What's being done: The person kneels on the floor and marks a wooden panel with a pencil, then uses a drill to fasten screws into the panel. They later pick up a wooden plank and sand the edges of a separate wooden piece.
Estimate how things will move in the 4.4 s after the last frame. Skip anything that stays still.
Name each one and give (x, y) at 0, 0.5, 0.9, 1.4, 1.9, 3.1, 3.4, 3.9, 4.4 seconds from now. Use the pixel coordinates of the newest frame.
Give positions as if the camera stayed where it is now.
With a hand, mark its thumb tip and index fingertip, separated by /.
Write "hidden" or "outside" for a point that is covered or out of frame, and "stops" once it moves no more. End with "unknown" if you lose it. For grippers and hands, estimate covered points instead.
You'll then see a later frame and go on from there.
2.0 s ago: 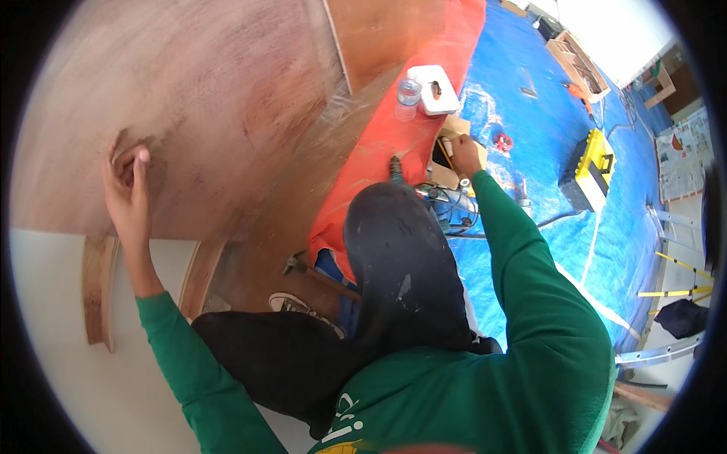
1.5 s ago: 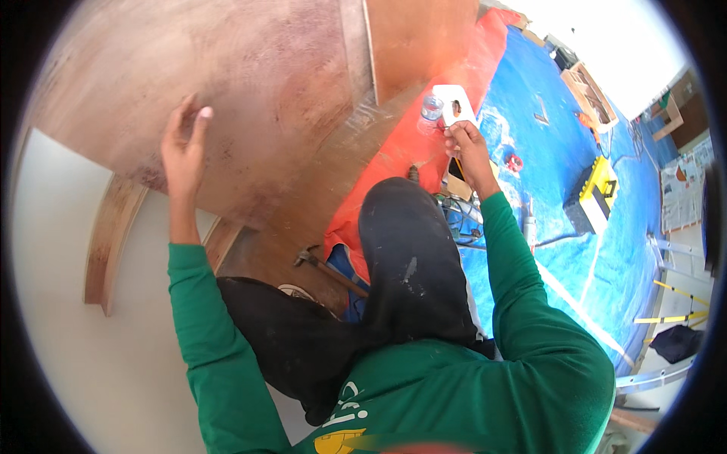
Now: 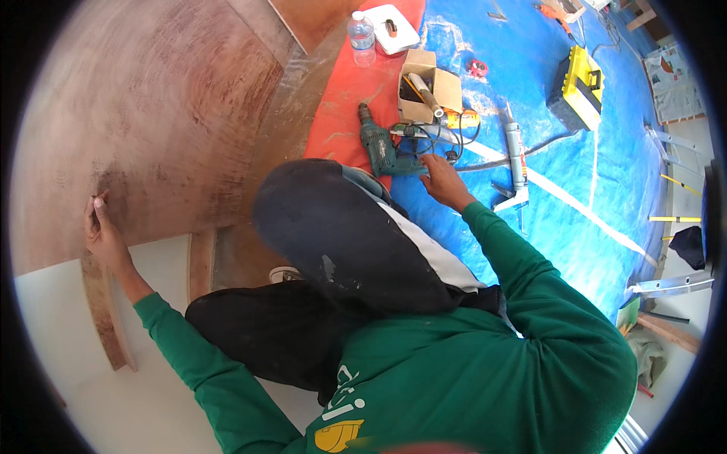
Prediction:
orange power drill: (461, 118) (461, 118) (461, 118) (464, 114) (464, 126) (494, 131) (516, 127) (506, 119) (490, 143)
small black screw: (101, 197) (102, 199) (106, 209) (102, 218) (109, 216) (119, 195) (117, 197) (110, 206) (100, 214)
left hand: (97, 200)/(98, 193) (102, 204)/(100, 198) (105, 215)/(103, 207) (101, 224)/(100, 219) (108, 222)/(107, 214) (117, 204)/(118, 196) (119, 202)/(119, 193) (110, 213)/(111, 203) (100, 220)/(101, 211)
right hand: (420, 179)/(421, 159) (421, 193)/(421, 178) (481, 115)/(484, 110) (450, 95)/(459, 96) (474, 90)/(470, 78) (511, 115)/(504, 107) (547, 138)/(550, 123) (533, 132)/(538, 120) (507, 159)/(515, 163)

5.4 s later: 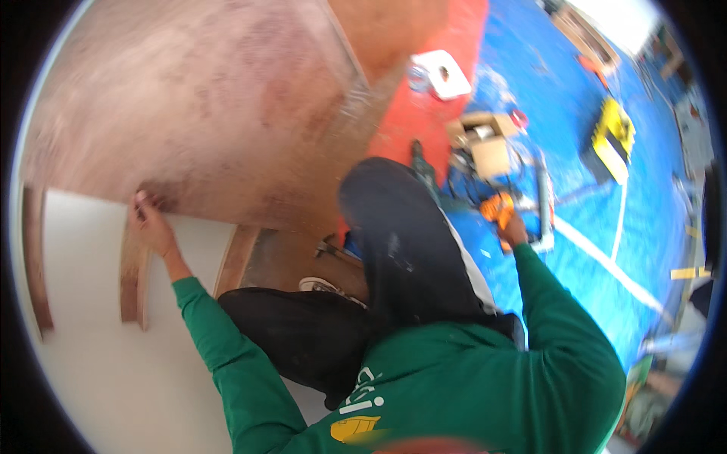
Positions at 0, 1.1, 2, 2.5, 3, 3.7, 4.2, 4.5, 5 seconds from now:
yellow pencil: hidden hidden hidden hidden hidden hidden (332, 1) (313, 25) (322, 29)
left hand: (142, 193)/(142, 190) (124, 198)/(133, 206) (127, 203)/(126, 204) (130, 219)/(140, 226) (133, 214)/(138, 220) (137, 198)/(145, 208) (132, 204)/(136, 214) (128, 206)/(131, 219) (124, 207)/(123, 224)
right hand: (496, 225)/(499, 215) (480, 265)/(483, 263) (477, 149)/(480, 150) (484, 145)/(481, 145) (483, 149)/(482, 151) (470, 105)/(471, 101) outside (306, 11)/(303, 12) (303, 9)/(298, 10)

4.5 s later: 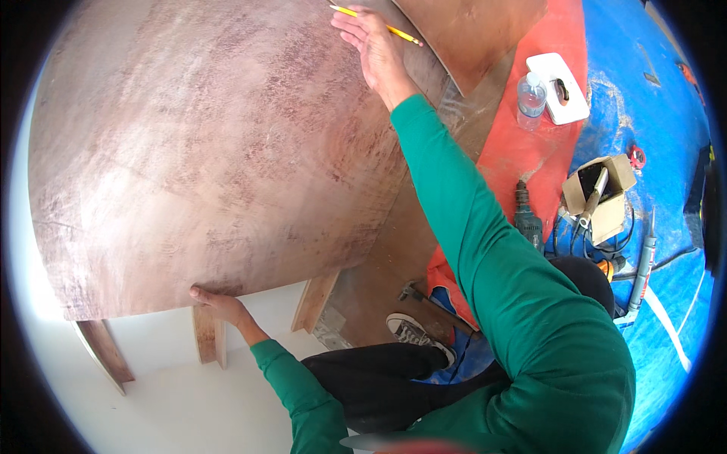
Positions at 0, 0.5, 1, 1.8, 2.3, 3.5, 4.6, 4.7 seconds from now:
yellow pencil: (377, 25) (392, 27) (406, 35) hidden hidden (446, 123) (453, 124) (453, 124)
left hand: (189, 290)/(197, 283) (185, 294)/(189, 290) (184, 294)/(188, 288) (184, 296)/(188, 288) (184, 295)/(187, 287) (188, 291)/(199, 285) (177, 299)/(175, 296) (177, 299)/(175, 296)
right hand: (360, 12)/(355, 12) (355, 7)/(348, 9) (355, 6)/(347, 8) (352, 7)/(343, 8) (349, 8)/(343, 11) (430, 106)/(429, 107) (437, 106)/(435, 104) (437, 106)/(433, 104)

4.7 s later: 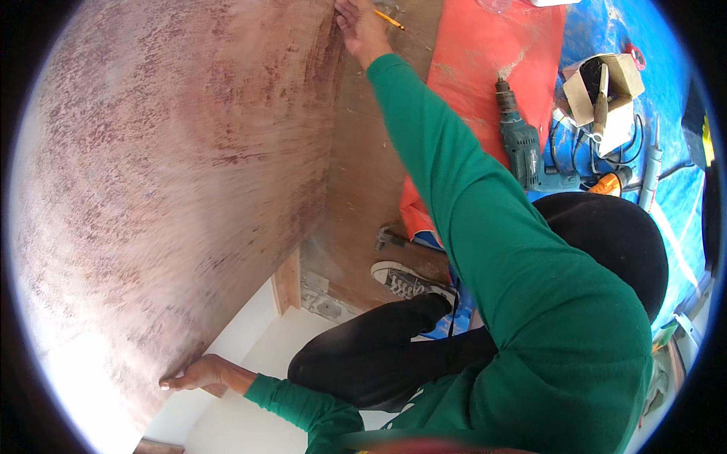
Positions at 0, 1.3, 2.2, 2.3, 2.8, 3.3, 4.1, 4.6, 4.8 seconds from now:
yellow pencil: (383, 16) hidden hidden hidden hidden (362, 20) (361, 10) stops
right hand: outside outside outside outside outside (344, 8)/(342, 9) outside/(341, 4) stops

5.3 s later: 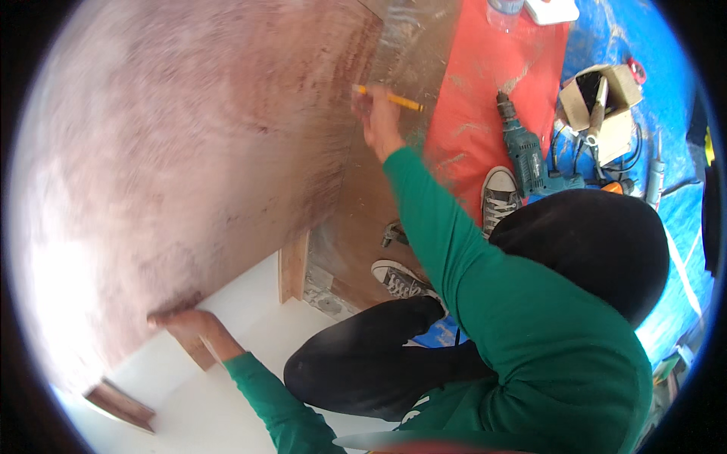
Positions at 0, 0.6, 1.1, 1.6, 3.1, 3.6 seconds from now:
yellow pencil: (387, 96) (336, 38) hidden (176, 195) hidden hidden
left hand: (150, 319)/(152, 300) (154, 281)/(179, 269) (153, 286)/(162, 268) (153, 288)/(178, 279) (142, 306)/(150, 297) (145, 309)/(148, 297)
right hand: (369, 87)/(369, 86) (276, 47)/(279, 43) unknown

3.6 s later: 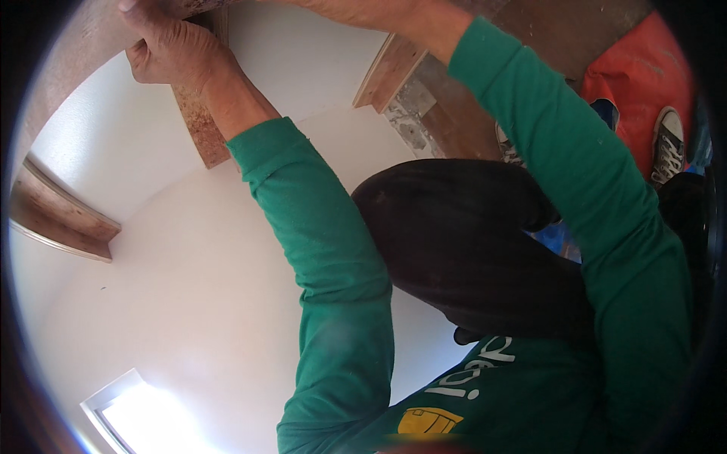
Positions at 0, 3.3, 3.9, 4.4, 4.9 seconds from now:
left hand: (128, 3)/(153, 14) (188, 18)/(203, 12) (492, 9)/(494, 7) (492, 6)/(491, 3) (487, 3)/outside

